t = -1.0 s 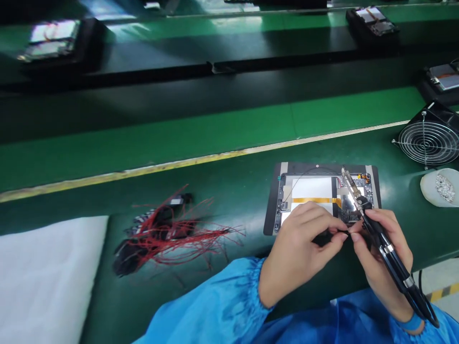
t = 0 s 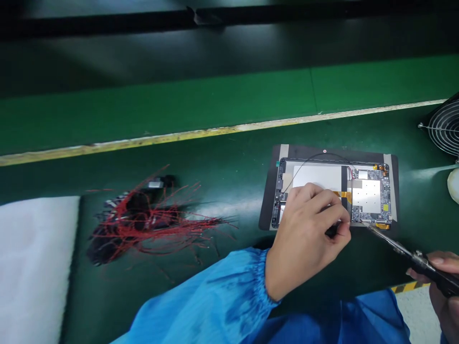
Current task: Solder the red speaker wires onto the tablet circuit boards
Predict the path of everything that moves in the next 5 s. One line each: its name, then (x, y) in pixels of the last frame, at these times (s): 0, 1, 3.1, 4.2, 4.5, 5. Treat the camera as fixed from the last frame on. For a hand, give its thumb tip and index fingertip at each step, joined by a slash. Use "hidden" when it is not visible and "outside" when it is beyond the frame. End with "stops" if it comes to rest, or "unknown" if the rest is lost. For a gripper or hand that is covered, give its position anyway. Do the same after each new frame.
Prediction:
black soldering iron: (426, 257) (416, 261) hidden hidden (439, 216) (439, 217)
small black speaker with red wires: hidden hidden hidden hidden (166, 131) (289, 176)
left hand: (340, 215)/(344, 227) (339, 214)/(344, 226) (208, 159)/(224, 159) (98, 168)/(106, 173) (239, 155)/(249, 156) (281, 190)/(311, 189)

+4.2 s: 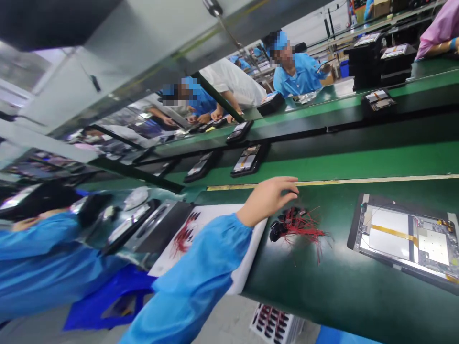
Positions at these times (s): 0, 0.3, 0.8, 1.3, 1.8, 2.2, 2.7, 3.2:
small black speaker with red wires: hidden (338, 181) (369, 208) (369, 207) stops
left hand: (298, 192)/(297, 194) (361, 192)/(360, 193) (366, 216)/(383, 220) (388, 219)/(387, 223) (407, 238)/(406, 241) (418, 232)/(421, 235) (419, 236)/(422, 243) (413, 231)/(416, 240)

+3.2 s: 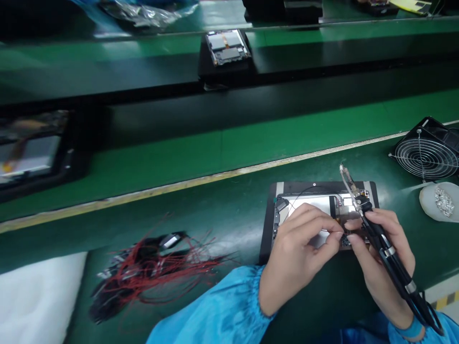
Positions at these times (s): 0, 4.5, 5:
open tablet on black foam tray: (32, 148) hidden (128, 121)

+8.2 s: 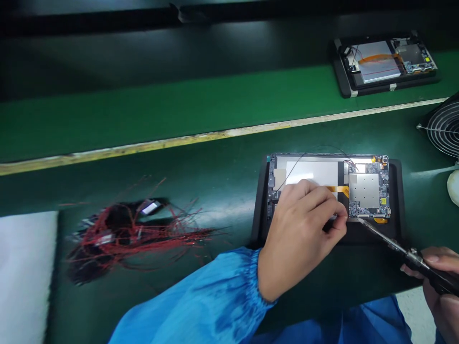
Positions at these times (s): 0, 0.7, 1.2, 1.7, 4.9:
left hand: (337, 206)/(342, 220) (338, 206)/(342, 219) (337, 207)/(342, 220) (337, 207)/(343, 220) (185, 194)/(173, 190)
right hand: (437, 296)/(428, 268) (426, 294)/(420, 267) (427, 292)/(420, 265) (438, 294)/(429, 266) unknown

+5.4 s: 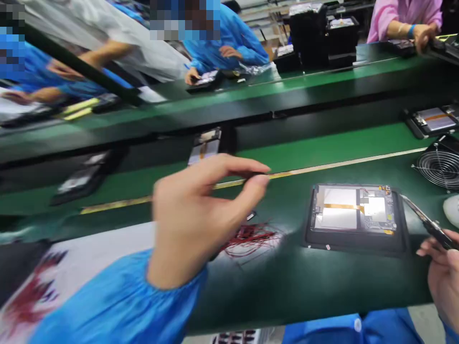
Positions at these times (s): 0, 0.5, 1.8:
black soldering iron: (434, 229) (437, 233) (396, 227)
left hand: (258, 175)/(266, 175) (339, 216)/(349, 211) (348, 214)/(352, 211)
right hand: (449, 249)/(446, 235) (448, 248)/(444, 236) (371, 215)/(375, 199)

